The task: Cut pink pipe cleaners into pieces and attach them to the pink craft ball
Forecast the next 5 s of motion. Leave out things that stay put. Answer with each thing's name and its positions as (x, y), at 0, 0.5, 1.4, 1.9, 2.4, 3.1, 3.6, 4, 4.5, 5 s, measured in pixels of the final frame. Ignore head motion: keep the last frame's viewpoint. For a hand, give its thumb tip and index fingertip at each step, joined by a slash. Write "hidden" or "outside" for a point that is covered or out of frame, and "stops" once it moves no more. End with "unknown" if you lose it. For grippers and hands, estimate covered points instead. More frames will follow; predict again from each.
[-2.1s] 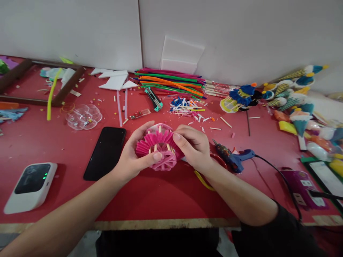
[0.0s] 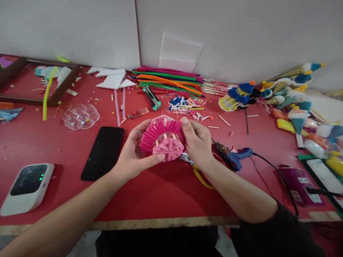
pink pleated craft ball: (163, 138) (163, 146) (158, 144) (157, 143) (161, 137) (159, 135) (158, 133) (155, 131) (149, 125) (144, 120)
left hand: (166, 157)/(154, 123) (165, 162)/(159, 125) (158, 151)/(152, 122) (155, 146)/(150, 123) (161, 155)/(148, 120) (156, 145)/(149, 128) (154, 141)/(149, 127) (150, 137)/(147, 128) (139, 127)/(139, 127) (133, 117)/(136, 116)
right hand: (182, 119)/(189, 138) (180, 123)/(186, 141) (172, 128)/(176, 143) (170, 127)/(174, 140) (177, 126)/(174, 123) (176, 126)/(170, 120) (172, 126)/(172, 120) (169, 129)/(170, 118) (221, 108)/(218, 101) (242, 159)/(240, 153)

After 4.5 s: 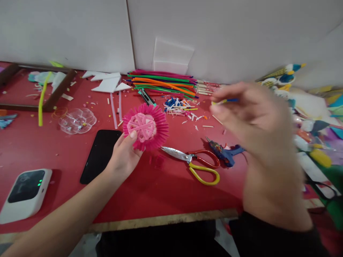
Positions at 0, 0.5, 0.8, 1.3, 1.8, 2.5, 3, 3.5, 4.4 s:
pink pleated craft ball: (146, 127) (141, 122) (125, 109) (104, 152) (102, 155) (116, 140) (116, 131) (117, 137) (130, 150)
blue hot glue gun: (224, 153) (225, 151) (266, 135) (249, 147) (241, 147) stops
left hand: (136, 129)/(136, 129) (129, 120)/(133, 118) (112, 106)/(119, 107) (79, 155)/(88, 142) (81, 160)/(87, 147) (98, 142)/(105, 134) (96, 131)/(103, 125) (90, 131)/(110, 127) (95, 150)/(117, 146)
right hand: (210, 109)/(207, 103) (235, 156)/(233, 150) (242, 150)/(243, 146) (237, 158)/(236, 152) (203, 156)/(197, 149) (158, 172)/(148, 162) (145, 168)/(141, 168) (127, 142)/(125, 134) (212, 176)/(202, 160)

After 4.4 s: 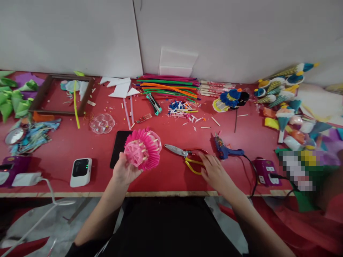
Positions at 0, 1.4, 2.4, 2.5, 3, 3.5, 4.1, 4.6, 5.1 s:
pink pleated craft ball: (143, 149) (151, 149) (151, 149) (151, 149) (154, 150) (154, 149) (153, 149) (157, 151) (157, 152)
scissors with yellow and red handles: (189, 156) (186, 169) (186, 168) (186, 168) (187, 167) (187, 168) (190, 165) (191, 169) (191, 169)
left hand: (123, 151)/(133, 145) (145, 152)/(141, 141) (146, 155)/(142, 137) (146, 156)/(143, 137) (150, 161)/(143, 137) (151, 157)/(145, 137) (150, 156)/(145, 138) (151, 156)/(149, 139) (152, 157)/(149, 139)
right hand: (203, 167)/(196, 155) (180, 176)/(185, 176) (178, 171)/(187, 173) (177, 172)/(187, 173) (178, 171)/(188, 173) (179, 171)/(187, 174) (182, 170)/(189, 171) (186, 175)/(190, 176) (185, 174)/(192, 176)

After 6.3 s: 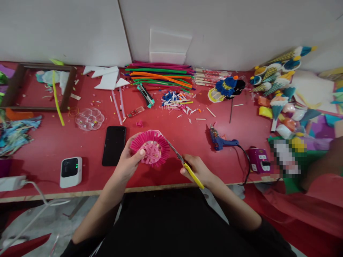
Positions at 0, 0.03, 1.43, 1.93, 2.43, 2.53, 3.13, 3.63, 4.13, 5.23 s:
left hand: (146, 149)/(142, 137) (146, 149)/(142, 137) (150, 156)/(147, 141) (151, 158)/(147, 142) (151, 157)/(148, 141) (151, 157)/(148, 140) (150, 157)/(147, 141) (149, 158)/(147, 142) (150, 159)/(149, 145) (150, 151)/(145, 140)

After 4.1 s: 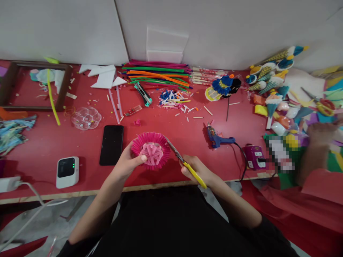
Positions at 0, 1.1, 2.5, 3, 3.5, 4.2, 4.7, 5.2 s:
pink pleated craft ball: (151, 151) (149, 147) (149, 145) (150, 145) (152, 146) (152, 145) stops
left hand: (148, 157)/(146, 143) (147, 149)/(143, 139) (145, 149)/(141, 137) (148, 151)/(143, 138) (148, 152)/(144, 139) (150, 149)/(145, 139) (149, 146)/(143, 138) (148, 145)/(144, 138)

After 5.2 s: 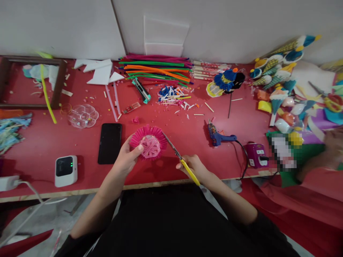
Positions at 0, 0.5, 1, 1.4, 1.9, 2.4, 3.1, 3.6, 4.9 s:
pink pleated craft ball: (148, 142) (148, 142) (152, 145) (154, 147) (153, 147) (153, 146) (149, 144) (149, 144) (152, 145)
left hand: (145, 145)/(141, 137) (148, 148)/(144, 137) (152, 153)/(146, 137) (154, 155)/(148, 136) (154, 155)/(148, 136) (153, 154)/(148, 135) (146, 147)/(141, 138) (147, 146)/(142, 140) (149, 149)/(147, 140)

